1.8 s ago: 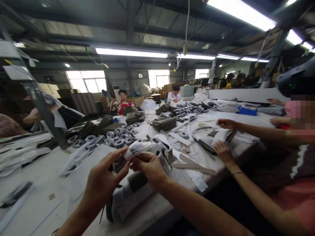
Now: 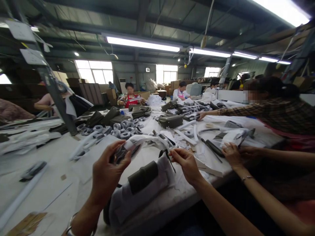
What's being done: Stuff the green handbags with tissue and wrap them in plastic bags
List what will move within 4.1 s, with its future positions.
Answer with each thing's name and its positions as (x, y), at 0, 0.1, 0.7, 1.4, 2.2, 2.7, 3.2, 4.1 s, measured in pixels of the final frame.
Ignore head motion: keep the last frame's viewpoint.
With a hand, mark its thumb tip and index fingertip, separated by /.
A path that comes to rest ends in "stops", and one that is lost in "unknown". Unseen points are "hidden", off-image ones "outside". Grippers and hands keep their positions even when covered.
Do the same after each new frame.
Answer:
green handbag with wrapped buckle strap: (141, 182) (140, 184) (138, 192) (141, 193) (138, 191) (138, 193) (138, 181) (142, 178)
piece of clear tape: (168, 153) (163, 155) (133, 155) (136, 160) (136, 149) (138, 159) hidden hidden
left hand: (130, 151)/(123, 142) (131, 152)/(124, 143) (130, 161)/(131, 149) (131, 161)/(131, 151) (133, 163)/(130, 152) (136, 166)/(136, 156) (108, 189)/(110, 175) (99, 170)/(98, 166)
right hand: (172, 152)/(170, 152) (166, 154)/(164, 154) (135, 155)/(134, 161) (139, 161)/(139, 158) (133, 156)/(138, 153) (142, 157)/(138, 156) (144, 150)/(142, 155) (159, 173)/(160, 171)

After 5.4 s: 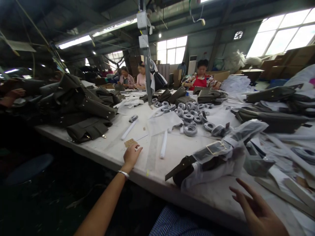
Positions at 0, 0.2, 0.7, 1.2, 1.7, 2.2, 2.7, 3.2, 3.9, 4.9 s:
green handbag with wrapped buckle strap: (212, 161) (212, 161) (215, 159) (223, 161) (227, 165) (233, 165) (232, 167) (231, 163) (212, 165) (213, 161)
paper hang tag with string: (130, 144) (130, 144) (141, 143) (173, 166) (190, 178) (206, 189) (214, 208) (225, 232) (223, 192) (201, 175)
left hand: (143, 147)/(141, 147) (143, 147)/(140, 147) (143, 139)/(142, 142) (169, 147)/(167, 148) (181, 149)/(178, 152) (191, 157)/(187, 159) (198, 157)/(194, 158) (201, 166)/(200, 170) (209, 157)/(212, 151) (194, 153)/(194, 138)

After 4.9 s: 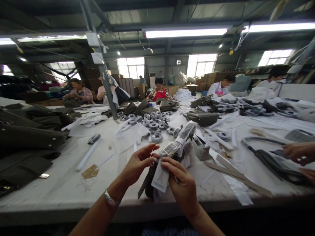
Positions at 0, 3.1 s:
left hand: (155, 159)/(154, 145) (117, 179)/(116, 174)
right hand: (168, 170)/(162, 164) (168, 169)/(165, 169)

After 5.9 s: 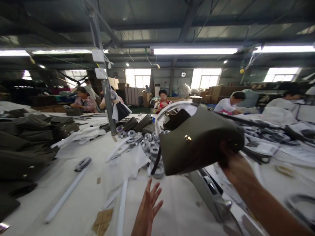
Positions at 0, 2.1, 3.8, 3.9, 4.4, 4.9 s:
white tissue sheet: (125, 167) (125, 167) (128, 167) (132, 171) outside outside
left hand: (144, 193)/(150, 180) outside outside outside outside outside

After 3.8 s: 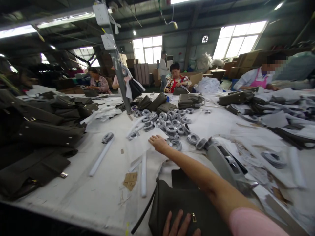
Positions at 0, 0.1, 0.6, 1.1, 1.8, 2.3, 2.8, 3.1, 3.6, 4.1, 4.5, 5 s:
green handbag with flap and gold clasp: (187, 208) (193, 215) (186, 206) stops
white tissue sheet: (147, 142) (150, 146) (185, 207) (187, 210) (192, 208) (191, 206) (190, 206) (191, 208) (192, 209) (192, 209) (190, 205) (189, 192)
left hand: (195, 234)/(199, 230) outside/(200, 231) outside/(197, 233) outside/(196, 233) outside/(210, 227) outside/(196, 224) outside/(196, 224) outside/(196, 225) (196, 232)/(191, 229) (187, 232)/(192, 211) (180, 222)/(189, 209) (179, 198)/(179, 187)
right hand: (154, 144)/(150, 141) (160, 147)/(154, 143) outside/(192, 217) outside/(195, 218) outside/(197, 218) outside/(197, 217) outside/(196, 222) outside/(197, 220) outside/(195, 221) outside/(195, 213) (210, 233)/(197, 215) (205, 204)/(197, 188)

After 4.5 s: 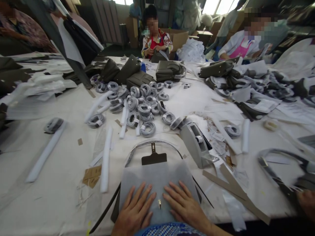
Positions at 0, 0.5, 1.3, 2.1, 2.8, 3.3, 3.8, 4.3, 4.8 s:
green handbag with flap and gold clasp: (157, 190) (157, 190) (156, 187) (157, 193) (157, 192) (156, 197) (155, 194) (149, 192) (149, 192)
white tissue sheet: (157, 189) (157, 180) (158, 186) (160, 195) (158, 199) (156, 205) (154, 203) (145, 199) (145, 197)
left hand: (147, 207)/(155, 194) (146, 187)/(147, 175) (151, 184)/(144, 179) (155, 214)/(161, 193) (155, 217)/(162, 194) (150, 224)/(160, 217) (152, 225)/(165, 220) (153, 228)/(166, 220) (152, 224)/(162, 216)
right hand: (172, 208)/(163, 196) (172, 184)/(166, 171) (164, 181)/(170, 176) (163, 179)/(168, 172) (158, 172)/(152, 168) (165, 199)/(154, 195) (164, 199)/(154, 194) (160, 201)/(160, 198) (158, 200)/(157, 196)

